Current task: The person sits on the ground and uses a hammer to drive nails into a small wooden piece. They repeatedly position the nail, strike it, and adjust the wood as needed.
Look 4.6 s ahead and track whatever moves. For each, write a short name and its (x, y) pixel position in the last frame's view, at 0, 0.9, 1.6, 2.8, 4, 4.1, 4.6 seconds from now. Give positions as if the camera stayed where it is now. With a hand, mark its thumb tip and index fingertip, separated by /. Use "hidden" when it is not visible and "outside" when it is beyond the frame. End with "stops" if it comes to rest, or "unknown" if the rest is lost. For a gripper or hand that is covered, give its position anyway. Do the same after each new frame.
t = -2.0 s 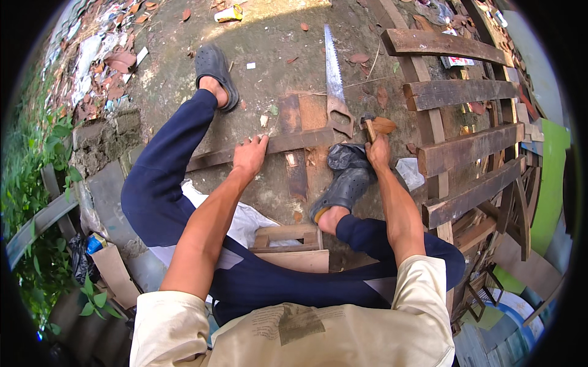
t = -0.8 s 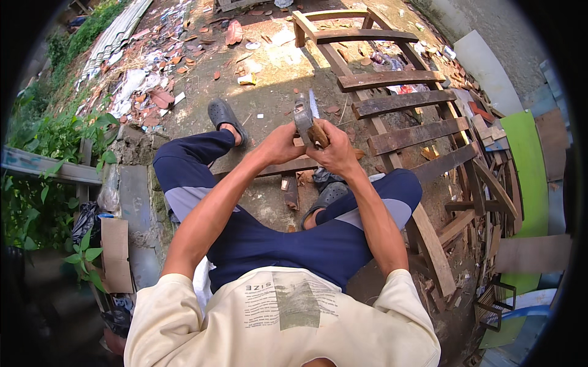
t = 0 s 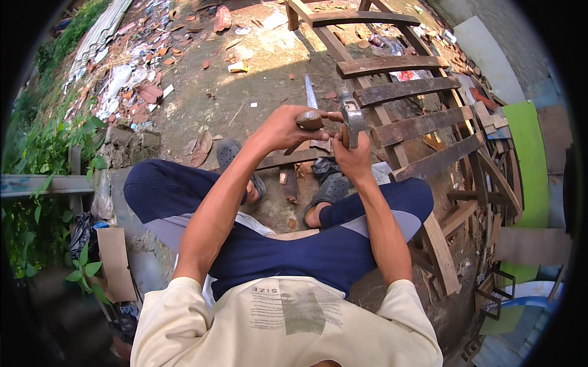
claw hammer with wooden handle: (348, 130) (326, 139) (324, 138) (323, 138) (323, 142) (328, 139) (348, 127)
left hand: (325, 139)/(325, 121) (313, 132)/(314, 124) (315, 136)/(314, 127) (316, 137)/(315, 128) (316, 142)/(314, 132) (316, 141)/(315, 131) (314, 137)/(315, 129)
right hand: (332, 136)/(334, 128) (308, 148)/(314, 140) stops

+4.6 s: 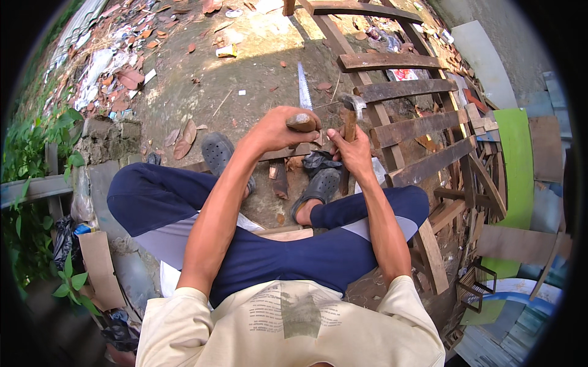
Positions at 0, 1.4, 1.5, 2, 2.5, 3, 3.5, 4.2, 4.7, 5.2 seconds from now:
claw hammer with wooden handle: (350, 127) (388, 158) (339, 159) (351, 163) (339, 167) (357, 169) (344, 163) (341, 153) stops
machete with wooden handle: (297, 133) (304, 138) (303, 137) (302, 138) (301, 139) (297, 139) (265, 126) (264, 111) (288, 114) (290, 119)
left hand: (317, 137)/(317, 127) (317, 147)/(323, 133) (317, 148)/(322, 135) (315, 148)/(320, 135) (315, 148)/(318, 135) (310, 147)/(315, 134) (266, 111)/(265, 117) (285, 93)/(274, 96) (310, 106)/(291, 103) (310, 113)/(305, 111)
right hand: (329, 130)/(335, 135) (360, 162)/(352, 163) (335, 158)/(337, 169) (336, 164)/(337, 173) (328, 168)/(331, 171) (319, 163)/(322, 168) (334, 152)/(334, 167) (338, 142)/(336, 158) (338, 141)/(332, 154) (338, 140)/(332, 153)

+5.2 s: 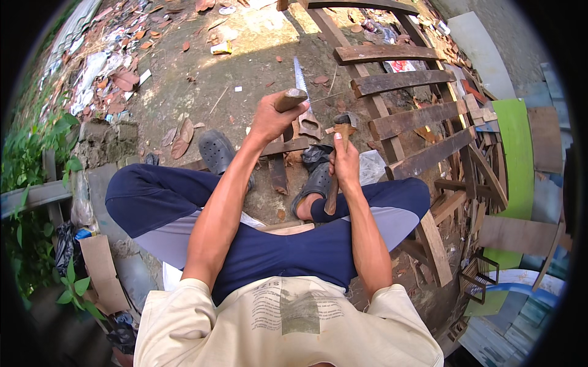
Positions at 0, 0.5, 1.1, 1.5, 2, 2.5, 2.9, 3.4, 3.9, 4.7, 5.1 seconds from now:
claw hammer with wooden handle: (340, 145) (340, 145) (341, 145) (358, 142) (327, 152) (344, 163) (324, 151) (353, 163) (351, 150) (334, 152) (346, 148)
machete with wooden handle: (288, 113) (289, 120) (289, 122) (292, 130) (288, 130) (290, 133) (289, 131) (291, 132) (292, 132) (292, 132) (297, 132)
left hand: (307, 107)/(302, 105) (306, 113)/(302, 111) (307, 118)/(303, 115) (311, 132)/(310, 126) (306, 132)/(306, 125) (307, 135)/(309, 126) (307, 136)/(306, 129) (308, 140)/(298, 139) (302, 141)/(296, 139) (306, 145)/(303, 138) (307, 144)/(301, 139)
right hand: (337, 133)/(331, 147) (338, 132)/(333, 148) (339, 131)/(334, 147) (339, 145)/(334, 148) (315, 160)/(324, 156) (311, 158)/(318, 162) (309, 159)/(318, 163) (325, 163)/(327, 165) (328, 156)/(330, 168) (326, 155)/(332, 173) (344, 157)/(338, 175)

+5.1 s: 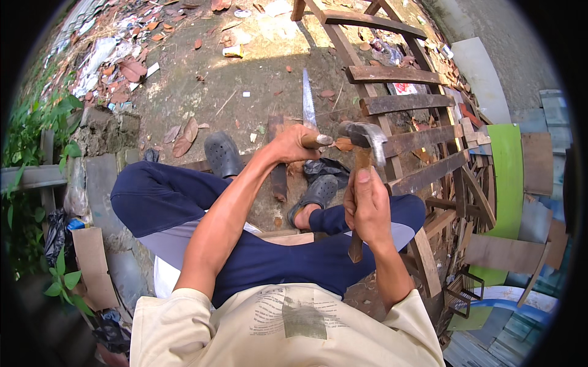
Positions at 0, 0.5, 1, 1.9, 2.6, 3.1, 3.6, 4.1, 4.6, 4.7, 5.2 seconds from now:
claw hammer with wooden handle: (362, 165) (387, 194) (361, 168) (348, 196) (339, 192) (339, 192) (339, 191) (357, 157) (336, 148) (349, 147) (343, 147)
machete with wooden handle: (308, 144) (309, 146) (306, 140) (285, 105) (280, 106) (303, 104) (302, 127) (299, 130) (300, 135) (300, 135) (308, 135)
left hand: (316, 157)/(311, 151) (314, 159)/(316, 151) (316, 152)/(314, 147) (295, 77)/(292, 80) (284, 71)/(281, 77) (320, 89)/(314, 93) (317, 117)/(310, 122) (316, 130)/(314, 126) (317, 140)/(318, 132) (316, 138)/(315, 131) (319, 132)/(316, 127)
right hand: (362, 173)/(351, 189) (384, 194)/(362, 192) (358, 170)/(352, 190) (348, 186)/(341, 206) (339, 182)/(333, 203) (340, 176)/(331, 197) (340, 176)/(333, 196) (350, 159)/(344, 178) (331, 147)/(330, 163) (333, 147)/(332, 164) (334, 151)/(337, 167)

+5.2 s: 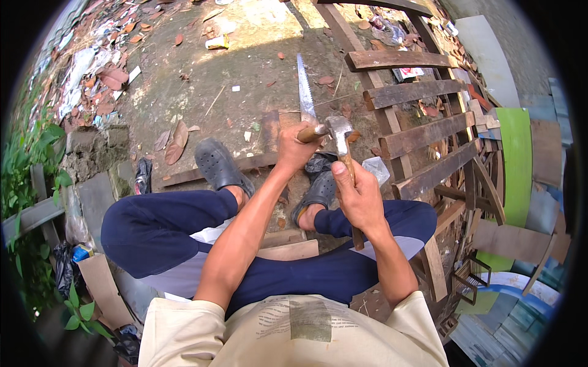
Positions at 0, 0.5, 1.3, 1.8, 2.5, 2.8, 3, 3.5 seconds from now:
claw hammer with wooden handle: (345, 161) (348, 181) (347, 170) (355, 171) (347, 171) stops
machete with wooden handle: (306, 139) (277, 116) (283, 126) (305, 141) (273, 122) (276, 118) (278, 121) (282, 127)
left hand: (318, 133)/(314, 129) (284, 88)/(281, 99) (307, 99)/(294, 97) (326, 148)/(310, 148) (277, 91)/(282, 112) (289, 91)/(289, 115) (290, 94)/(290, 119) (298, 102)/(294, 125)
right hand: (335, 170)/(339, 183) (343, 174)/(339, 193) (344, 164)/(335, 182) (356, 163)/(343, 182) (347, 166)/(339, 186) stops

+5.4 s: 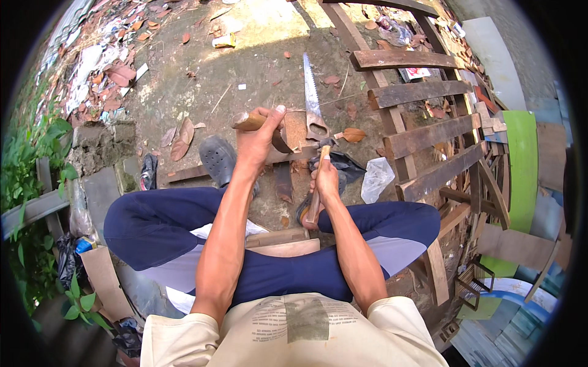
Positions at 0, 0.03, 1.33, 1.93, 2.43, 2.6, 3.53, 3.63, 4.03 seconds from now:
claw hammer with wooden handle: (323, 164) (327, 163) (329, 153) (336, 152) (335, 151) (343, 137) (335, 150) stops
machete with wooden handle: (271, 134) (271, 133) (273, 120) (271, 120) (273, 121) (277, 119) (281, 114) (280, 113) (282, 108)
left hand: (285, 110)/(280, 122) (283, 108)/(279, 121) (279, 93)/(279, 110) (249, 100)/(270, 108) (263, 101)/(278, 112) (289, 102)/(285, 118) (281, 93)/(278, 96) (281, 90)/(275, 94) (285, 69)/(289, 86)
right hand: (325, 152)/(314, 164) (331, 152)/(319, 163) (324, 146)/(323, 159) (331, 144)/(328, 156) (329, 141)/(327, 154) (336, 135)/(332, 147) (330, 147)/(328, 157) stops

